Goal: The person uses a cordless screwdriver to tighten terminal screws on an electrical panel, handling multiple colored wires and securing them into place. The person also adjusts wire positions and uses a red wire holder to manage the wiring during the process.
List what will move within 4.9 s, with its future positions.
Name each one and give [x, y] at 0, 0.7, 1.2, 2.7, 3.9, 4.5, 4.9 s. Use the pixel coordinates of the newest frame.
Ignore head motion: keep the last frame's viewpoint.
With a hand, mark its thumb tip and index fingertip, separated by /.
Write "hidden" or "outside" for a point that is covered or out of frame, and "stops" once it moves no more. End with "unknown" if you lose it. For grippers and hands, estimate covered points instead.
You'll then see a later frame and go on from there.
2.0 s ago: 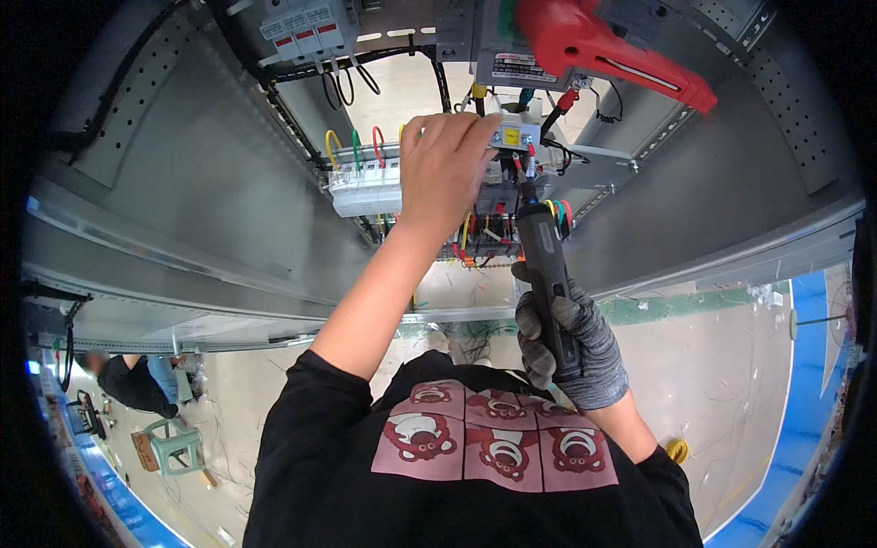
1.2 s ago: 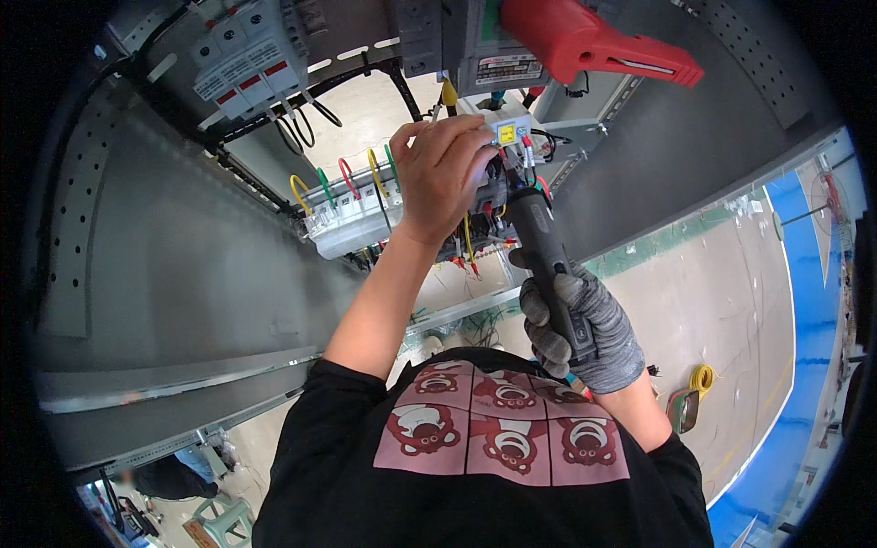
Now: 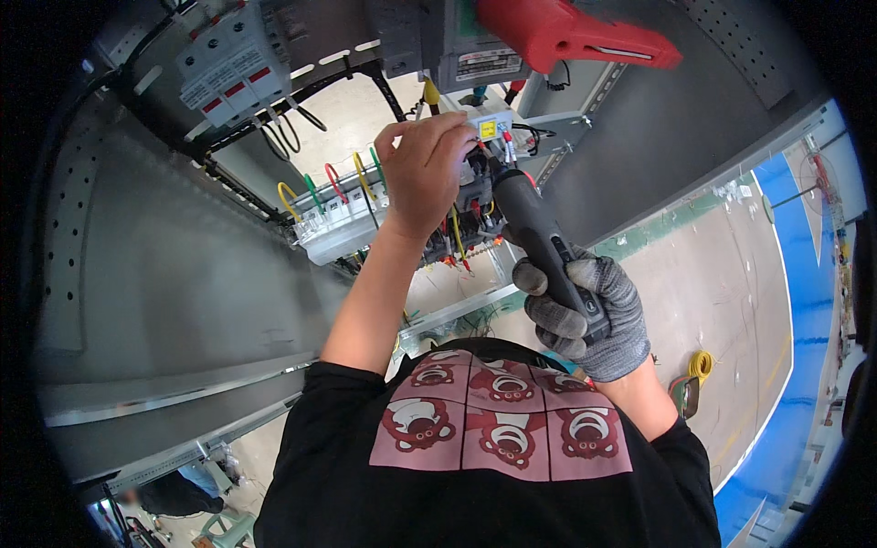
gray cordless screwdriver: [544, 247] [538, 249] [536, 253] [586, 340] [580, 332] [573, 324] [571, 324]
black wire with red-sleeved terminal: hidden hidden hidden [505, 224] [552, 208] [538, 191] [528, 196]
left hand: [467, 144]/[470, 135] [469, 144]/[468, 135] [462, 146]/[463, 139] [528, 263]/[529, 235] [545, 202]/[548, 195] [534, 206]/[536, 198] [518, 206]/[520, 199]
right hand: [585, 248]/[528, 231] [577, 246]/[518, 240] [573, 249]/[519, 247] [560, 291]/[539, 245] [571, 265]/[563, 216] [561, 254]/[555, 200] [551, 250]/[535, 197]

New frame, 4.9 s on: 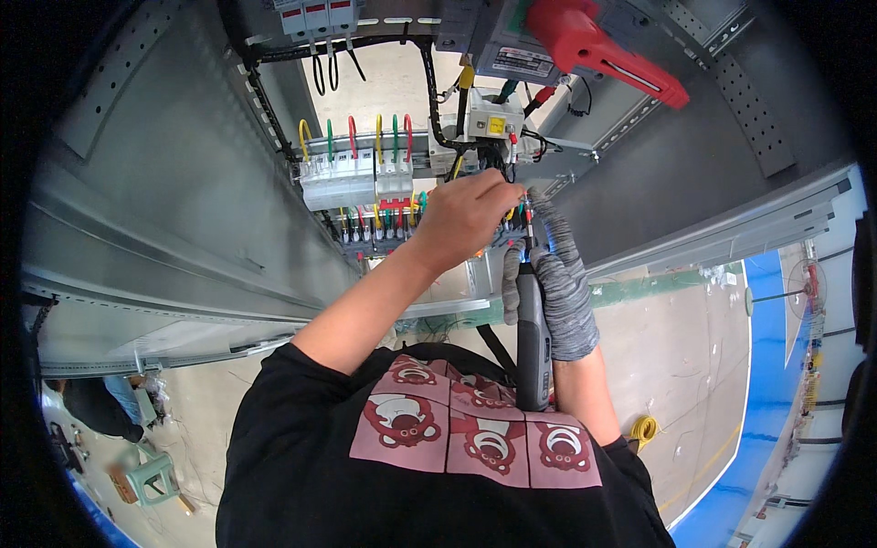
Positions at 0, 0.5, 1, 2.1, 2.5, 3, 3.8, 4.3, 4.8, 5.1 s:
gray cordless screwdriver: [533, 326] [524, 326] [537, 306] [505, 281] [499, 273] [499, 271] [497, 260] [494, 254] [498, 255] [502, 255]
black wire with red-sleeved terminal: [523, 197] [514, 200] [518, 171] [486, 147] stops
left hand: [511, 204]/[516, 198] [507, 208]/[510, 199] [498, 188]/[512, 172] [476, 137]/[458, 88] [479, 152]/[487, 105] [480, 148]/[488, 102] [488, 167]/[485, 100] [488, 159]/[486, 103] stops
right hand: [532, 250]/[530, 201] [521, 254]/[520, 203] [534, 228]/[530, 180] [502, 195]/[498, 147] [496, 192]/[497, 147] [497, 193]/[499, 152] [498, 182]/[491, 168] [528, 236]/[472, 241] [520, 259]/[493, 231] [519, 252]/[497, 226]

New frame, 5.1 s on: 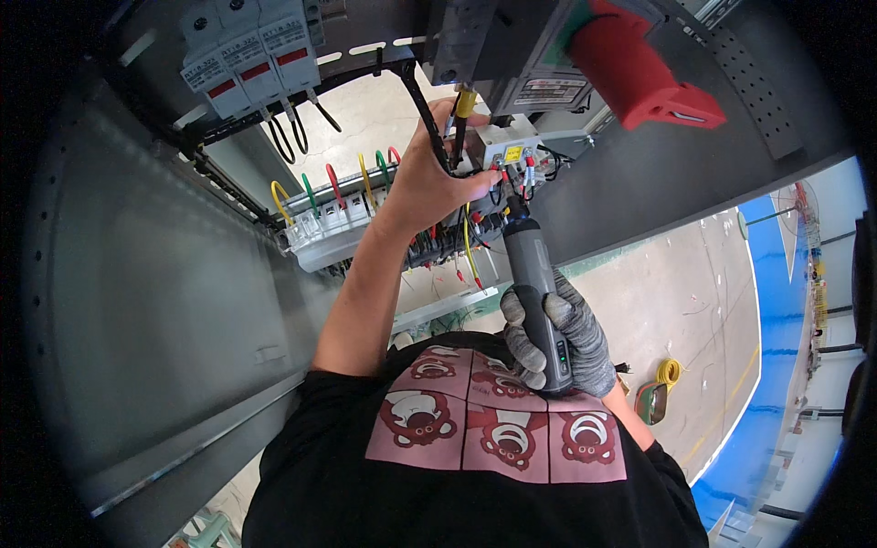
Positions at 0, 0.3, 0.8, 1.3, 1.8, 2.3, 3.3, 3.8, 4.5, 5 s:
gray cordless screwdriver: [536, 296] [546, 293] [547, 292] [550, 291] [539, 289] [575, 317] [548, 325] [517, 311] [506, 303] [502, 299]
left hand: [495, 177]/[477, 114] [493, 178]/[473, 115] [494, 177]/[472, 115] [491, 174]/[470, 115] [490, 170]/[467, 114] [456, 188]/[396, 129] [419, 215]/[406, 180] [454, 209]/[447, 177] [442, 196]/[442, 175] [444, 197]/[450, 180]
right hand: [558, 298]/[520, 260] [569, 289]/[530, 250] [569, 285]/[530, 259] [569, 279]/[532, 259] [541, 280]/[521, 246] [587, 332]/[551, 280] [551, 328]/[525, 306] [516, 308]/[500, 304] [500, 300]/[487, 293] [497, 302]/[485, 283]

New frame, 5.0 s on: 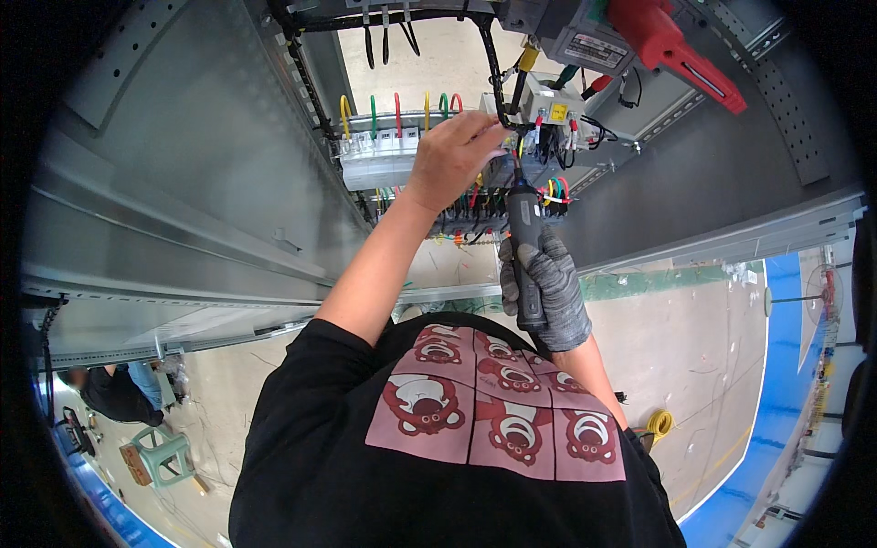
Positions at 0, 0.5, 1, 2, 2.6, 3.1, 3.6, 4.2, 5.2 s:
gray cordless screwdriver: [526, 252] [528, 253] [546, 262] [523, 257] [523, 257] [523, 257] [515, 252] [513, 256] [521, 257]
clear plastic terminal cover: [514, 156] [513, 153] [513, 152] [500, 143] stops
yellow and black wire bunch: [519, 147] [519, 147] [519, 147] [492, 143] [491, 145] [492, 145] [500, 142] [507, 140] [506, 139]
left hand: [494, 152]/[503, 135] [493, 150]/[502, 135] [509, 164]/[501, 133] [478, 148]/[471, 134] [498, 148]/[476, 133] [497, 149]/[472, 124] [498, 142]/[478, 124] stops
right hand: [521, 250]/[513, 235] [520, 250]/[515, 240] [543, 263]/[535, 238] [519, 254]/[512, 230] [518, 257]/[512, 236] [533, 263]/[513, 236] [509, 268]/[511, 221] [506, 267]/[505, 225] [523, 238]/[503, 230]

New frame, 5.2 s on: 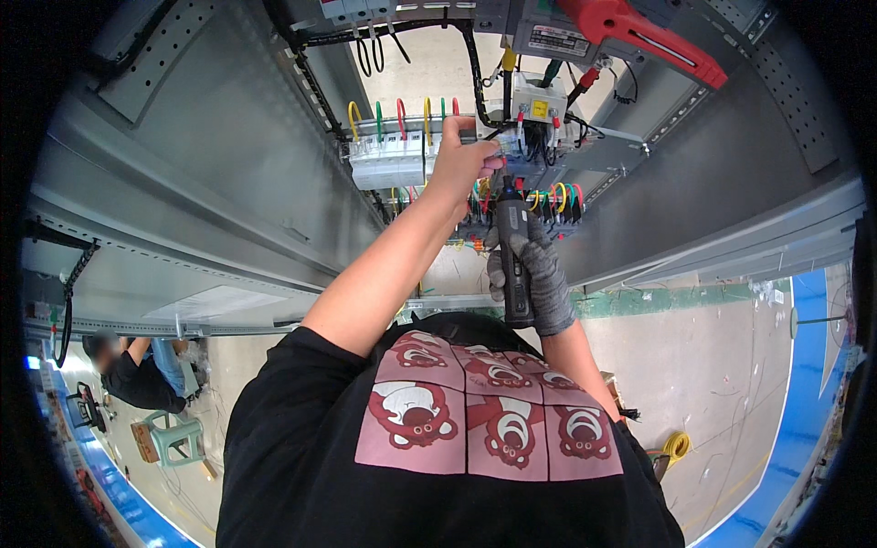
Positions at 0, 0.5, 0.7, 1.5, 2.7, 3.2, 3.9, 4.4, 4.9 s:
gray cordless screwdriver: [515, 253] [516, 252] [515, 254] [513, 276] [547, 326] [567, 246] [567, 235] [562, 228] [555, 222]
clear plastic terminal cover: [502, 142] [504, 148] [505, 152] [507, 164] [543, 183] [552, 103] [552, 107] stops
yellow and black wire bunch: [491, 136] [474, 171] [481, 173] [488, 175] hidden hidden hidden hidden hidden
left hand: [497, 144]/[479, 126] [477, 158]/[479, 160] [480, 163]/[486, 168] [487, 165]/[493, 166] [528, 195]/[535, 176] [535, 121]/[545, 99] [530, 117]/[545, 94] [527, 130]/[545, 99] [525, 127]/[540, 101]
right hand: [515, 234]/[499, 228] [506, 200]/[501, 187] [505, 200]/[496, 192] [505, 225]/[521, 191] [555, 289]/[523, 291] [578, 204]/[543, 234] [579, 188]/[545, 214] [578, 182]/[540, 203] [574, 177]/[536, 196]

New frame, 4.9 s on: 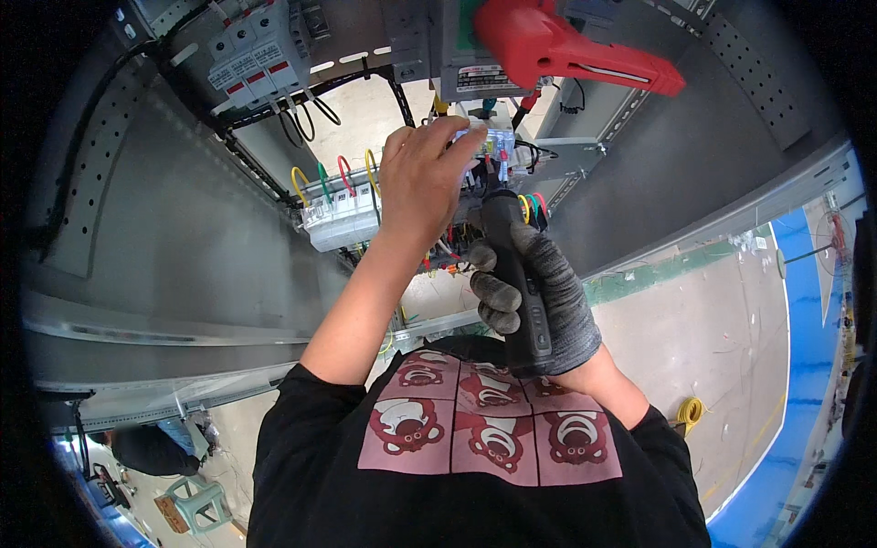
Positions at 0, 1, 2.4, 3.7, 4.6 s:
gray cordless screwdriver: [514, 274] [496, 279] [499, 279] [527, 302] [498, 289]
yellow and black wire bunch: hidden [426, 236] [426, 236] [426, 236] [427, 214]
left hand: [470, 164]/[481, 134] [476, 173]/[476, 148] [472, 168]/[473, 149] [455, 173]/[450, 140] [419, 204]/[433, 197]
right hand: [527, 223]/[490, 252] [510, 235]/[478, 250] [510, 265]/[490, 249] [529, 309]/[505, 269] [493, 291]/[488, 288]

